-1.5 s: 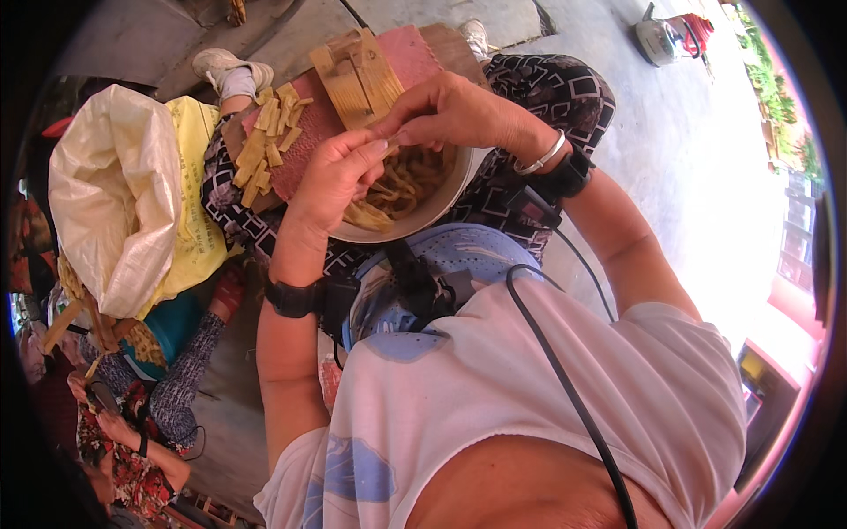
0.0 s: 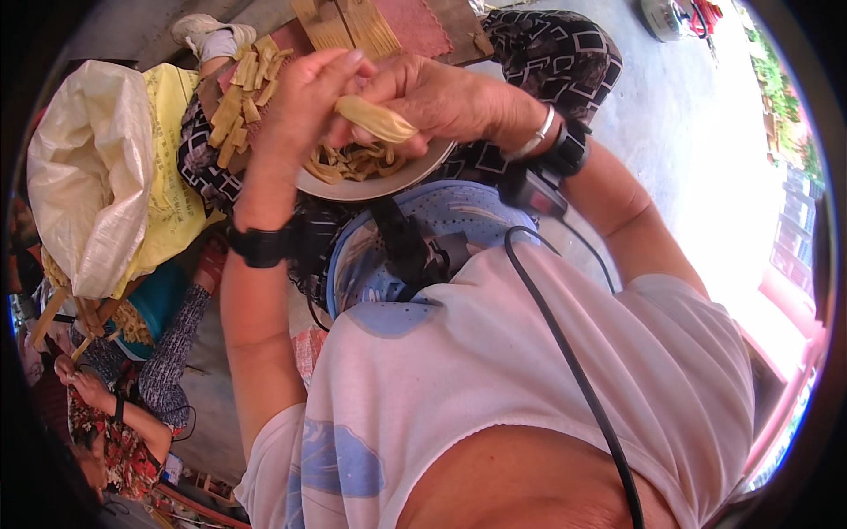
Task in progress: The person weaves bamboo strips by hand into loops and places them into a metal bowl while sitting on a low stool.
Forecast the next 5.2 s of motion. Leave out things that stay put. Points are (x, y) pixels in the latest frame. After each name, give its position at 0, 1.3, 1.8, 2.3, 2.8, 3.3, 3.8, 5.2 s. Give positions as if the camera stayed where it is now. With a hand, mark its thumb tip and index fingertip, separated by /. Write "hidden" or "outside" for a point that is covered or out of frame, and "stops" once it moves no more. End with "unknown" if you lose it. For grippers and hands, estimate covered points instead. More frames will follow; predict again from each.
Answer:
pale yellow strip: (375, 119) (399, 80) (399, 94) (351, 43) (341, 60) (377, 58) (384, 89) (416, 61)
left hand: (359, 59)/(374, 62) (381, 102)/(389, 108) (361, 108)/(360, 104) (330, 58)/(337, 59) (329, 66)/(324, 65) (365, 64)/(386, 71) (392, 111)/(404, 115) (384, 70)/(402, 62)
right hand: (368, 105)/(354, 117) (417, 58)/(418, 51) (438, 97)/(415, 69) (397, 36)/(390, 34) (404, 51)/(401, 43) (373, 65)/(368, 85) (407, 38)/(409, 15) (384, 73)/(367, 86)

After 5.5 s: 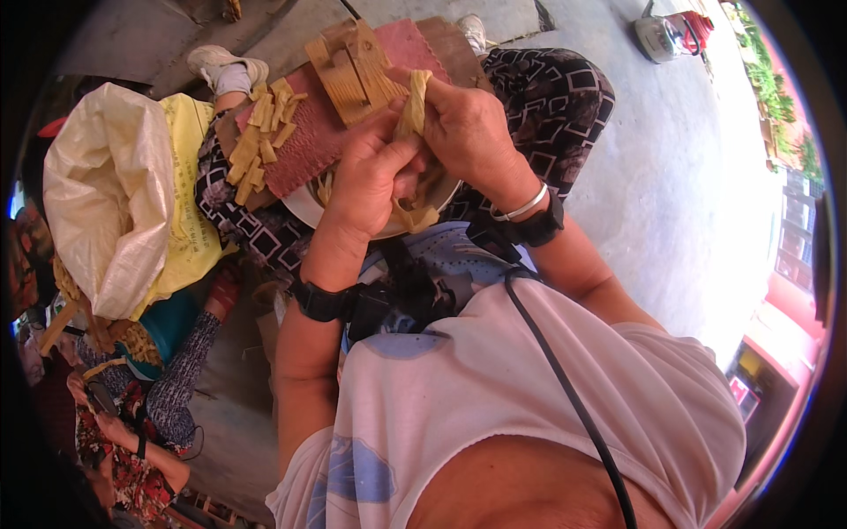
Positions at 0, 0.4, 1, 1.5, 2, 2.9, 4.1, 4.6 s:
pale yellow strip: (414, 106) (417, 124) (425, 125) (403, 143) (415, 125) (403, 135) (367, 107) (386, 105)
left hand: (417, 132)/(422, 108) (397, 137)/(404, 117) (421, 162)/(424, 159) (388, 154)/(383, 148) (415, 141)/(401, 125) (388, 151)/(380, 147) (358, 110)/(355, 112) (378, 117)/(390, 120)
right hand: (410, 106)/(404, 86) (406, 124)/(398, 121) (420, 110)/(409, 105) (406, 138)/(388, 153) (409, 134)/(400, 129) (431, 156)/(399, 121) (392, 98)/(395, 93) (378, 118)/(383, 131)

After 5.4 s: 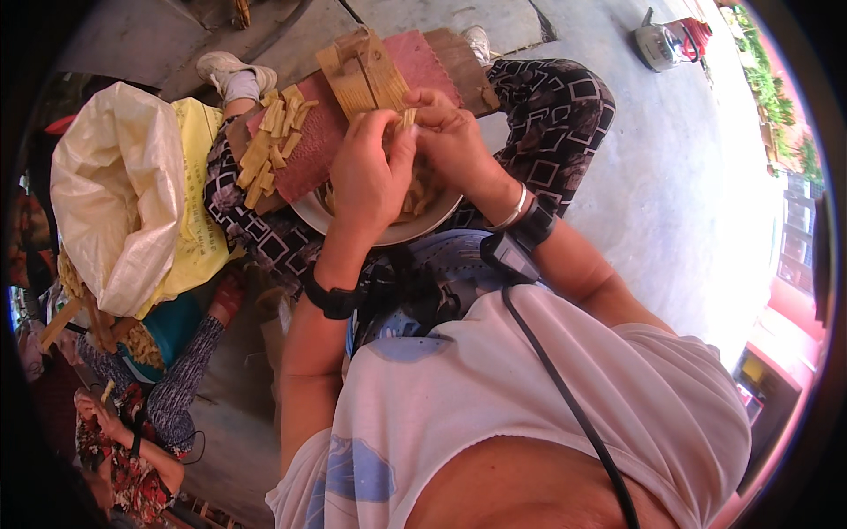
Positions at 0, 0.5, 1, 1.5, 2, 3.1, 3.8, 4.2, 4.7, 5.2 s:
pale yellow strip: (408, 119) (396, 139) (409, 153) (367, 98) (389, 133) (421, 115) (410, 144) (402, 125) (395, 144) (404, 120)
left hand: (415, 134)/(407, 119) (394, 170)/(397, 173) (391, 161)/(392, 163) (351, 94)/(348, 87) (378, 131)/(387, 145) (408, 151)/(426, 138) (414, 156)/(411, 125) (403, 132)/(409, 138) (385, 153)/(384, 146) (382, 137)/(379, 131)
right hand: (406, 132)/(396, 121) (429, 117)/(430, 96) (427, 145)/(419, 139) (398, 82)/(400, 76) (414, 138)/(407, 138) (405, 130)/(399, 134) (405, 138)/(394, 155) (423, 127)/(419, 119) (404, 128)/(397, 108) (413, 125)/(403, 119)

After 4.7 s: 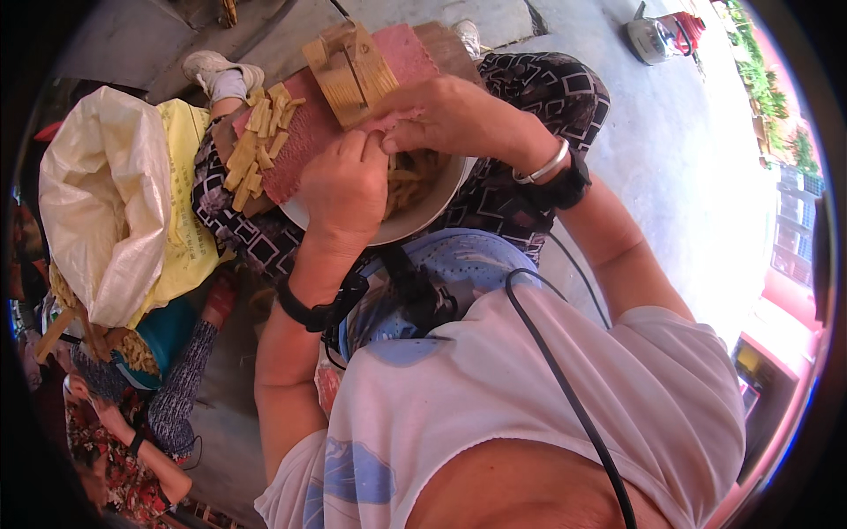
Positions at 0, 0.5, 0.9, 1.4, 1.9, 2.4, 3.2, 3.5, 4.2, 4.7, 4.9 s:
pale yellow strip: (388, 140) (398, 116) (362, 87) (358, 117) (441, 271) (394, 110) (399, 139) (389, 117) (382, 136) (363, 84) (346, 92)
left hand: (378, 149)/(376, 143) (375, 133)/(372, 127) (342, 97)/(344, 99) (348, 115)/(348, 122) (389, 139)/(420, 152) (411, 148)/(420, 141) (405, 155)/(399, 122) (387, 128)/(400, 134) (370, 150)/(369, 136) (347, 87)/(346, 83) (334, 93)/(333, 89)
right hand: (398, 124)/(390, 103) (407, 120)/(396, 114) (402, 71)/(392, 64) (404, 107)/(400, 96) (463, 288)/(412, 296) (414, 119)/(410, 110) (397, 139)/(384, 139) (406, 120)/(403, 109) (399, 138)/(383, 123) (392, 72)/(384, 68) (407, 76)/(401, 76)

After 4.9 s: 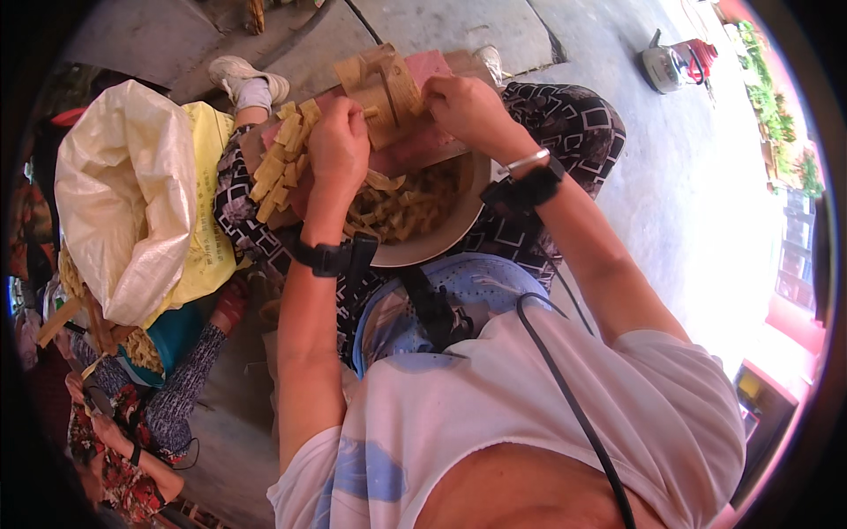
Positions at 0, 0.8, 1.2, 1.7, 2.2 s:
pale yellow strip: (373, 112) (370, 191) (411, 105) (420, 149) (421, 135)
left hand: (362, 113)/(360, 108) (384, 138)/(396, 117) (410, 134)/(424, 127) (411, 166)/(415, 143) (426, 143)/(419, 146)
right hand: (434, 101)/(427, 100) (369, 134)/(370, 144) (387, 72)/(392, 83) (415, 153)/(416, 170) (433, 153)/(431, 142)

